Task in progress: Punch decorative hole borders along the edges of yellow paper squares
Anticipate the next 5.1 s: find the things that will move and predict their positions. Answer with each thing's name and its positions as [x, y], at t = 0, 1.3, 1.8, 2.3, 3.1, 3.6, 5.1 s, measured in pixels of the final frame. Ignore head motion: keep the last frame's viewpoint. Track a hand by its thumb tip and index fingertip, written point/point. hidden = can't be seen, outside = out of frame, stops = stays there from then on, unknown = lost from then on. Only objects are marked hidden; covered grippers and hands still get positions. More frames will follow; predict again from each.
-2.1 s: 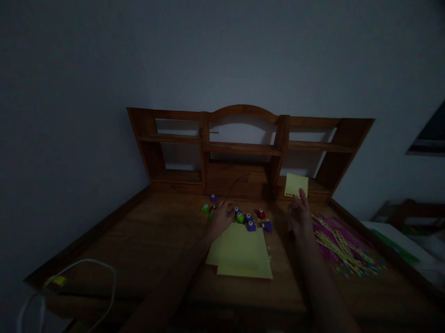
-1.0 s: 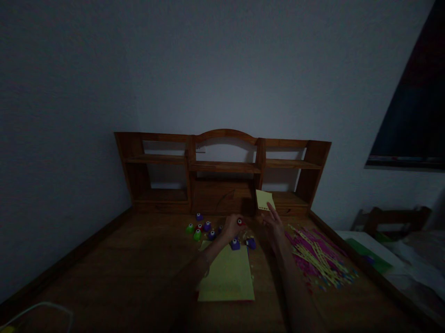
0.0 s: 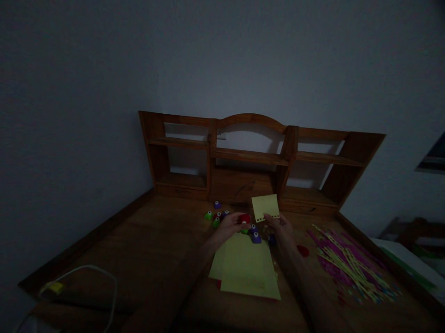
small yellow paper square: [266, 208] [265, 208] [265, 208] [266, 207] [262, 210] [260, 212] [256, 215]
right hand: [267, 216]/[269, 214] [266, 217]/[267, 217] [267, 216]/[269, 219] [266, 217]/[265, 216] [262, 218]/[262, 217] [260, 219]/[260, 217] [255, 222]/[255, 226]

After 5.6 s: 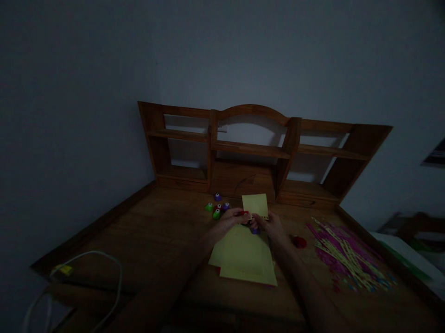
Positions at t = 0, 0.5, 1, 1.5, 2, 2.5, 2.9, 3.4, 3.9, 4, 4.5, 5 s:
right hand: [254, 214]/[254, 217] [253, 214]/[253, 219] [255, 213]/[254, 219] [255, 213]/[254, 221] [254, 214]/[252, 223] [254, 214]/[252, 223] [254, 214]/[252, 223] [254, 215]/[253, 225] stops

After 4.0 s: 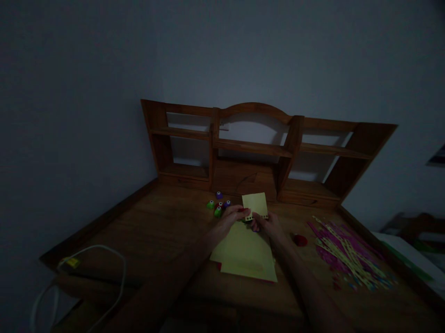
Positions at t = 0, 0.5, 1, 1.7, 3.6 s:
red craft punch: [245, 212] [244, 208] [243, 209] [243, 208] [240, 204]
left hand: [250, 212]/[250, 213] [246, 208]/[247, 208] [246, 209]/[248, 209] [249, 209]/[250, 211] [243, 205]/[244, 204]

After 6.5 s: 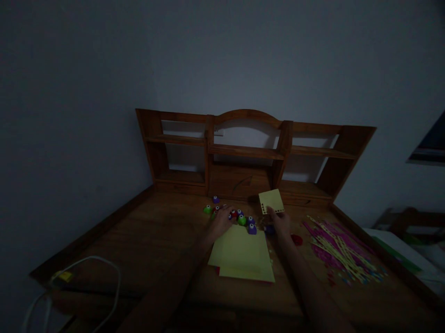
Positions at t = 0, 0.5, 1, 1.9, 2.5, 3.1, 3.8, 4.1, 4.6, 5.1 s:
small yellow paper square: [271, 202] [283, 200] [273, 202] [275, 201] [259, 199] [261, 199] [264, 199] [258, 202] [256, 204] [254, 206]
purple craft punch: [269, 229] [269, 229] [269, 229] [271, 226] [260, 220] [256, 225] [240, 211] [243, 212] stops
left hand: [234, 218]/[238, 212] [236, 213]/[238, 210] [237, 209]/[240, 211] [243, 208]/[245, 214] [260, 226]/[256, 225] [264, 234]/[258, 225] [242, 207]/[245, 206] [248, 214]/[246, 211] stops
right hand: [269, 208]/[269, 211] [274, 208]/[275, 208] [270, 208]/[270, 213] [271, 206]/[272, 216] [260, 206]/[258, 217] unknown

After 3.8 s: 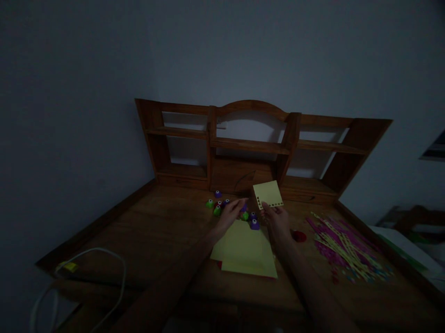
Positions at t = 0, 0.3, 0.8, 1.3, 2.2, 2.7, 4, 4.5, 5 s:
small yellow paper square: [268, 195] [262, 198] [259, 199] [257, 201] stops
left hand: [245, 202]/[248, 201] [252, 210]/[250, 206] [251, 212]/[248, 204] [251, 211]/[249, 206] [247, 207]/[247, 208] stops
right hand: [265, 204]/[265, 209] [261, 205]/[261, 210] [259, 206]/[259, 211] [258, 207]/[257, 210] [254, 212]/[254, 216] stops

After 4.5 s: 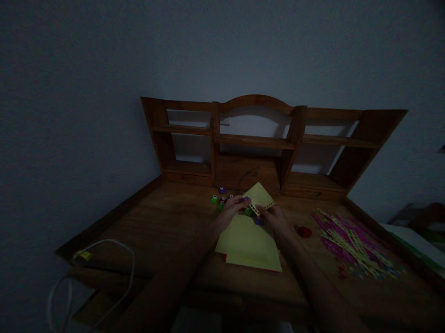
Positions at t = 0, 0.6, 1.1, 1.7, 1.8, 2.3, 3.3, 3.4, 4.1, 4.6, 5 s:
small yellow paper square: [259, 198] [258, 198] [258, 199] [258, 199] [258, 199] [259, 199] [259, 199] [259, 199] [261, 196] [258, 195] [253, 191]
purple craft punch: [247, 201] [247, 200] [247, 202] [247, 201] [247, 201] [247, 201] [243, 197] [243, 197] [234, 202] stops
left hand: [250, 201]/[251, 202] [250, 201]/[251, 203] [250, 201]/[250, 204] [250, 201]/[251, 203] [250, 202]/[250, 203] [250, 202]/[250, 203] [246, 196]/[247, 196] [246, 196]/[247, 196] [239, 192]/[239, 201] [249, 202]/[247, 204] [249, 201]/[248, 203]
right hand: [257, 206]/[258, 212] [258, 206]/[258, 212] [256, 206]/[258, 214] [257, 206]/[259, 215] [257, 206]/[259, 215] [257, 207]/[257, 212] [258, 207]/[258, 211] [258, 207]/[258, 210] [260, 204]/[262, 202] [264, 201]/[265, 199] [275, 195]/[269, 195]

